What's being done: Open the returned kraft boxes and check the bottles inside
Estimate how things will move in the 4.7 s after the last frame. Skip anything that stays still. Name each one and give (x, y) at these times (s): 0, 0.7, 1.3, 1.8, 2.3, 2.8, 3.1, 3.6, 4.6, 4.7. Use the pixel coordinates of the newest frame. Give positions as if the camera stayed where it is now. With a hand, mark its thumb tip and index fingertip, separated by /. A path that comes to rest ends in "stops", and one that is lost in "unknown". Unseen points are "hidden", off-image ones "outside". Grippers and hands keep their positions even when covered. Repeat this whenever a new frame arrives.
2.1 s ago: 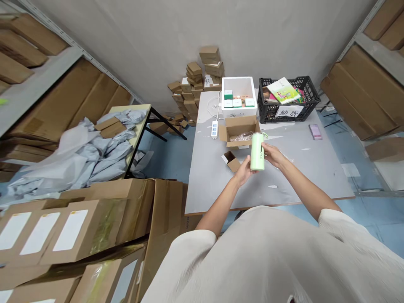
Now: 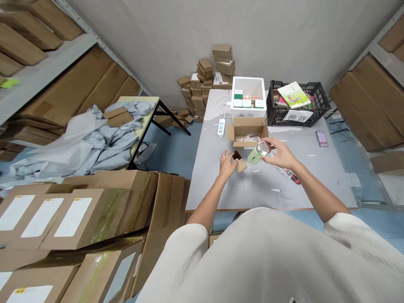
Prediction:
light green bottle: (259, 152) (245, 154) (254, 161) (251, 165) (251, 165) hidden hidden hidden hidden hidden
small white and green product box: (238, 161) (246, 169) (252, 171) (251, 171) (251, 169) (251, 167) (250, 166) (250, 166) (254, 165) (256, 162)
left hand: (237, 160)/(235, 154) (240, 164)/(240, 158) (247, 166)/(247, 161) (245, 168)/(245, 162) (241, 169)/(241, 164) (249, 171)/(248, 165) (247, 167)/(244, 157) (247, 167)/(247, 159) (242, 161)/(243, 157) (240, 159)/(242, 156)
right hand: (261, 157)/(258, 142) (249, 158)/(246, 144) (255, 165)/(254, 155) (250, 170)/(251, 160) (262, 166)/(257, 160) (256, 172)/(252, 165) (256, 168)/(254, 159) (256, 167)/(253, 159) (256, 169)/(256, 162) (259, 166)/(258, 159)

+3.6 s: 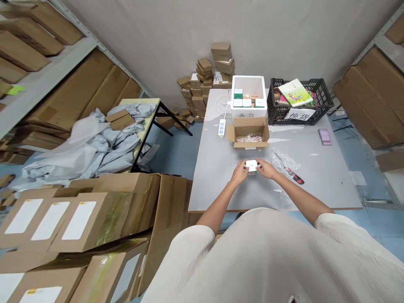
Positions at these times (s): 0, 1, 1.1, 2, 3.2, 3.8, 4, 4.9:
small white and green product box: (251, 167) (256, 166) (257, 163) (255, 80) (244, 96) stops
open kraft box with padding: (249, 134) (249, 134) (249, 134) (247, 134) (247, 136) (248, 139) (248, 142) (273, 148)
left hand: (248, 168)/(248, 159) (243, 162)/(244, 157) (241, 160)/(243, 157) (242, 145)/(238, 134) (241, 149)/(240, 140) (239, 150)/(233, 139) (237, 151)/(232, 141) (250, 149)/(254, 147)
right hand: (258, 168)/(254, 159) (258, 170)/(257, 162) (261, 167)/(260, 159) (254, 82)/(258, 73) (249, 100)/(247, 98) (265, 138)/(269, 129) (262, 144)/(270, 132) unknown

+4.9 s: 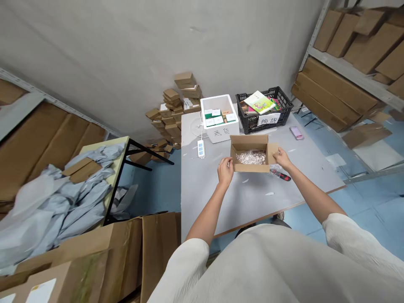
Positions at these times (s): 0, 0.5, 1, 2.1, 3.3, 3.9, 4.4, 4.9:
open kraft box with padding: (251, 155) (293, 148) hidden (309, 147) (309, 149) (351, 141) (335, 151) (335, 151)
clear bubble wrap sleeve: (276, 169) (276, 169) (276, 169) (274, 146) (309, 149) (350, 142) (336, 150) hidden
left hand: (230, 162)/(234, 158) (271, 152)/(274, 151) (281, 151)/(283, 148) (268, 151)/(269, 146) (292, 142)/(292, 144) (332, 132)/(333, 133) (322, 133)/(321, 130) (300, 140)/(299, 136)

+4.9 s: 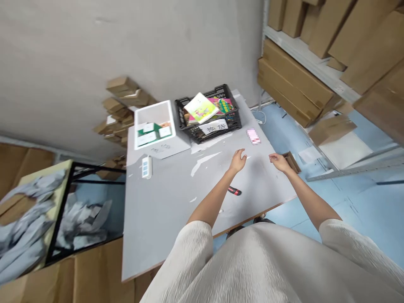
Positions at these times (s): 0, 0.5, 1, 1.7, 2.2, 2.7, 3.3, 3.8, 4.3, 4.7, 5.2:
long kraft box with yellow tape and label: hidden outside outside outside outside outside outside (170, 213) (195, 200) (190, 199) (189, 194)
left hand: (244, 155)/(246, 149) (185, 196)/(186, 186) (126, 242)/(124, 231) outside outside outside outside (137, 253)/(125, 244) (170, 229)/(164, 218) (151, 265)/(144, 256) outside
right hand: (270, 159)/(268, 157) (212, 185)/(211, 182) (158, 213)/(158, 211) outside outside outside outside (162, 221)/(165, 213) (194, 210)/(195, 204) (163, 246)/(160, 239) outside

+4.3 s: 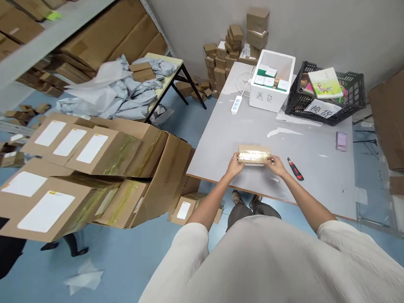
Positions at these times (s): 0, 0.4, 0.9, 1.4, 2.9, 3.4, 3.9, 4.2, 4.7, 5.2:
long kraft box with yellow tape and label: (254, 156) (258, 153) (259, 146) stops
square kraft box with white label: (218, 215) (218, 215) (218, 215) (218, 215) (212, 218) (203, 225) (235, 188) (244, 180) (250, 163) (237, 142)
left hand: (242, 163)/(240, 152) (222, 177)/(219, 167) (188, 238)/(181, 231) (193, 245)/(190, 239) (215, 231)/(210, 228) (196, 251)/(190, 240) (231, 211)/(227, 200) (244, 199)/(241, 188) (247, 177)/(246, 167) unknown
right hand: (266, 163)/(267, 159) (243, 171)/(241, 164) (209, 215)/(204, 211) (206, 221)/(203, 218) unknown

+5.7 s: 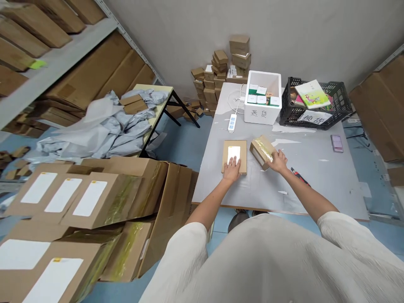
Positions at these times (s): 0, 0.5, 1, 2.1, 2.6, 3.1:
long kraft box with yellow tape and label: (264, 152) (263, 154) (261, 160) (269, 166) stops
left hand: (244, 174)/(242, 159) (241, 172)/(244, 159) (256, 179)/(257, 167) (273, 177)/(268, 166) (268, 163)/(263, 153) (265, 158)/(257, 148)
right hand: (267, 162)/(271, 155) (262, 167)/(269, 160) (263, 172)/(271, 168) (281, 167)/(278, 159) (283, 167)/(287, 161) (286, 160)/(290, 153)

